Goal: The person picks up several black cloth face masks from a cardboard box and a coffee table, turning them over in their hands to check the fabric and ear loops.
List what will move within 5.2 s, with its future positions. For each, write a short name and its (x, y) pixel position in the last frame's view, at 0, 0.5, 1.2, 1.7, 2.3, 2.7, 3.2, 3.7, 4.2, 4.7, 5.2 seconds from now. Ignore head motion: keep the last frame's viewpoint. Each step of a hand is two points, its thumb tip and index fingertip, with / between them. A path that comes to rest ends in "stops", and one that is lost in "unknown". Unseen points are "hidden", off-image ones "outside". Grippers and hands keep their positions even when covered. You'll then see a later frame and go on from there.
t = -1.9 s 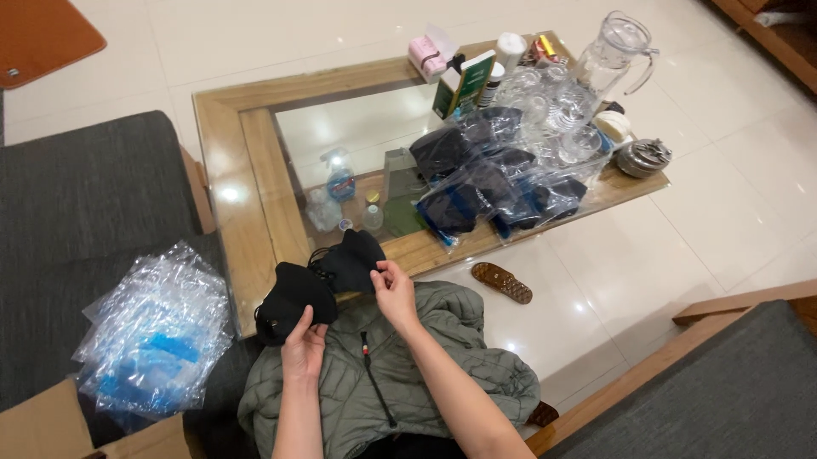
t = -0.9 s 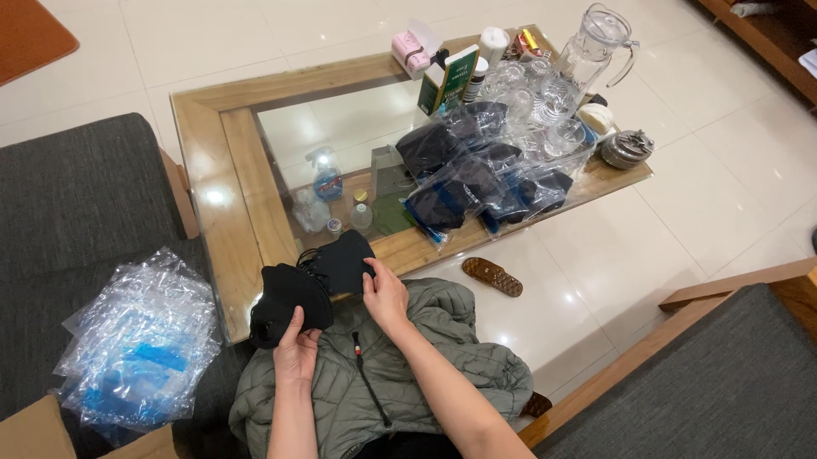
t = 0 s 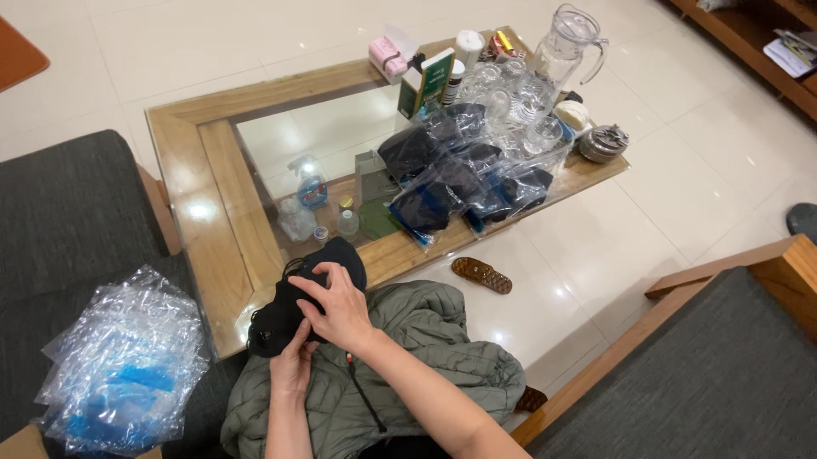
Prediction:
stack of black face masks: (281, 317) (275, 324) (280, 315) (277, 323) (278, 312) (281, 314) (293, 320) (295, 328) (287, 329) (286, 332) (274, 324)
black cloth face mask: hidden (289, 308) (328, 265) (327, 269) (325, 270) (321, 271) (316, 268) (316, 268) (316, 268) (316, 268) hidden
black cloth face mask: hidden hidden hidden hidden hidden hidden hidden hidden (299, 313) (294, 284) (324, 266)
left hand: (309, 323)/(296, 310) (304, 320)/(292, 311) (300, 316)/(289, 318) (291, 324)/(275, 316) (294, 313)/(279, 306) (295, 315)/(282, 308) (304, 323)/(289, 315) (314, 329)/(297, 321) (313, 329)/(295, 317) (303, 333)/(290, 320) (290, 330)/(282, 324)
right hand: (302, 301)/(294, 278) (313, 312)/(311, 307) (348, 275)/(350, 274) (354, 274)/(357, 274) (349, 279)/(358, 267) (346, 279)/(347, 272) (322, 283)/(316, 269) (303, 301)/(298, 288) (321, 328)/(319, 323) (322, 284)/(318, 281) (350, 274)/(355, 267)

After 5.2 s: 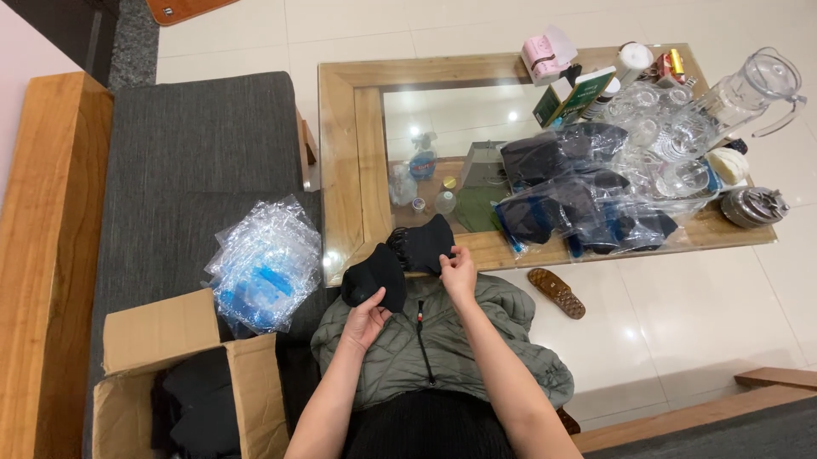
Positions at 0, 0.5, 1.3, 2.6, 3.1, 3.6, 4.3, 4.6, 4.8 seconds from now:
black cloth face mask: hidden hidden hidden (388, 272) (427, 248) stops
right hand: (444, 257)/(449, 252) (442, 258)/(447, 242) (438, 256)/(433, 248) (415, 271)/(412, 262) (445, 263)/(446, 259) (444, 266)/(446, 247) stops

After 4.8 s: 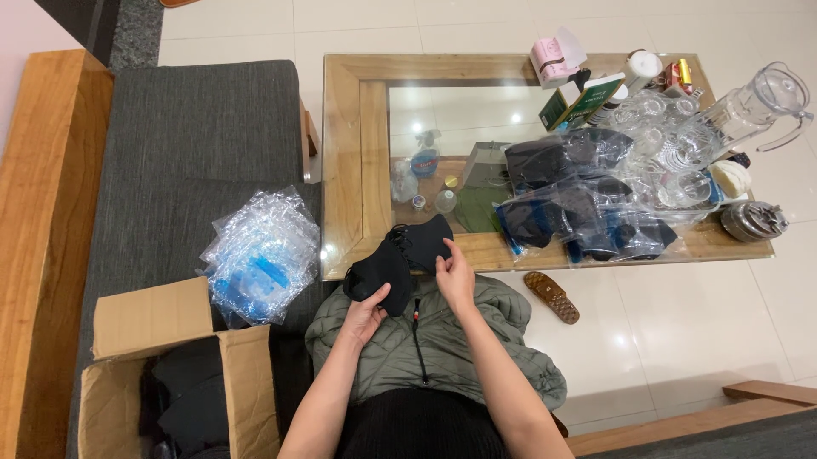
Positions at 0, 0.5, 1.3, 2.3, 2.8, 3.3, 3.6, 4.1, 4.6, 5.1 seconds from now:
black cloth face mask: hidden hidden (386, 268) (423, 241) stops
right hand: (437, 259)/(441, 241) (403, 257)/(401, 244) (403, 282)/(401, 276) (442, 247)/(443, 246) (443, 252)/(451, 242) (441, 254)/(451, 241) (441, 254)/(451, 241) (441, 254)/(447, 238) (423, 251)/(422, 241) (390, 271)/(392, 263)

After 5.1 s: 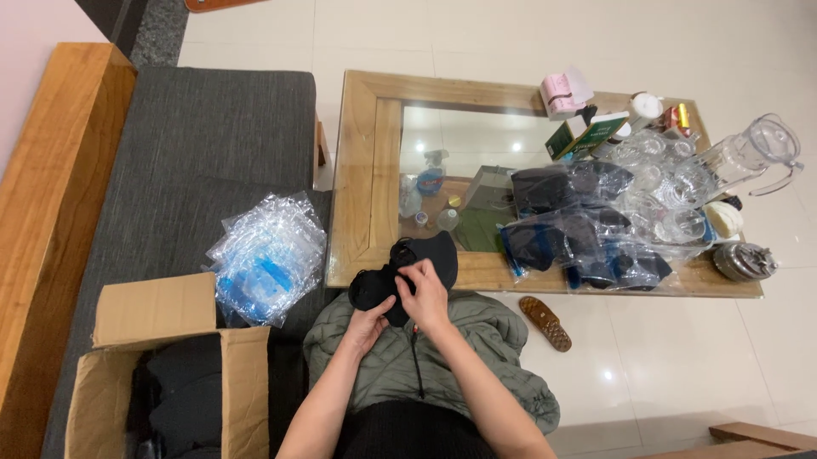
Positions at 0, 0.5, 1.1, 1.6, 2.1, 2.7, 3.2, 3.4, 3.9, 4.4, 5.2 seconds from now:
black cloth face mask: hidden (389, 279) (431, 256) (431, 256) (430, 256) (432, 257) (432, 256) (439, 253) (439, 253) (439, 253) hidden
black cloth face mask: hidden hidden hidden hidden hidden hidden hidden hidden (388, 277) (407, 258) (433, 258)
left hand: (397, 297)/(386, 283) (395, 300)/(383, 282) (385, 293)/(374, 281) (385, 291)/(376, 281) (383, 288)/(377, 281) (392, 295)/(384, 282) (394, 297)/(388, 285) (399, 298)/(391, 284) (395, 297)/(387, 284) (389, 297)/(380, 283) (386, 295)/(377, 283)
right hand: (396, 280)/(399, 272) (406, 291)/(403, 284) (443, 270)/(451, 268) (442, 273)/(458, 260) (443, 274)/(458, 260) (443, 274)/(459, 261) (441, 267)/(455, 251) (412, 265)/(412, 251) (400, 293)/(403, 286) (424, 272)/(426, 268) (450, 278)/(457, 271)

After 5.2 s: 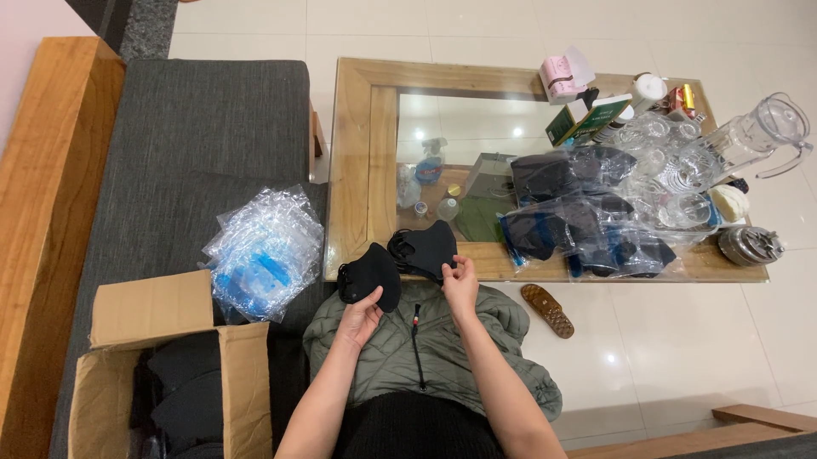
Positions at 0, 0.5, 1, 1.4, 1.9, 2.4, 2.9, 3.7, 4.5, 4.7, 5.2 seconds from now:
black cloth face mask: hidden hidden hidden hidden hidden (386, 275) (385, 279) (380, 265) (427, 249) stops
left hand: (381, 287)/(371, 275) (382, 288)/(373, 275) (382, 284)/(375, 276) (384, 284)/(378, 274) (397, 291)/(386, 276) (396, 288)/(385, 274) (399, 289)/(386, 274) (388, 289)/(379, 277) (379, 283)/(371, 272) stops
right hand: (445, 268)/(452, 261) (432, 272)/(438, 255) (432, 273)/(437, 254) (435, 270)/(437, 254) (402, 264)/(400, 252) (405, 278)/(407, 265) (401, 269)/(396, 252) (399, 291)/(392, 284) (440, 267)/(451, 257) (441, 269)/(452, 251) (440, 268)/(448, 250)

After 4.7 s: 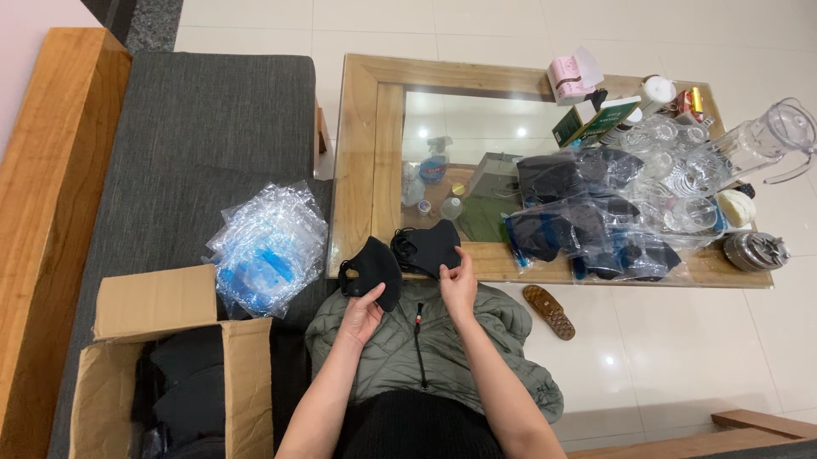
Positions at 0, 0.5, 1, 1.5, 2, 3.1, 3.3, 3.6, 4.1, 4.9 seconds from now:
stack of black face masks: (371, 272) (374, 272) (378, 280) (377, 281) (380, 287) (368, 281) (370, 282) (373, 284) (376, 282) (380, 287)
black cloth face mask: hidden hidden hidden hidden (385, 284) (425, 238) (428, 247) stops
left hand: (383, 283)/(375, 271) (386, 282)/(381, 271) (386, 291)/(388, 278) (387, 294)/(390, 285) (394, 299)/(394, 284) (376, 286)/(377, 275) (377, 287)/(379, 276) (380, 289)/(386, 283) (382, 287)/(386, 279) (389, 291)/(390, 280)
right hand: (444, 268)/(455, 251) (443, 267)/(451, 249) (442, 268)/(450, 250) (441, 260)/(448, 244) (396, 264)/(399, 249) (440, 252)/(444, 255) (443, 259)/(451, 254) (441, 262)/(455, 248) (439, 265)/(444, 245) (404, 260)/(407, 243)

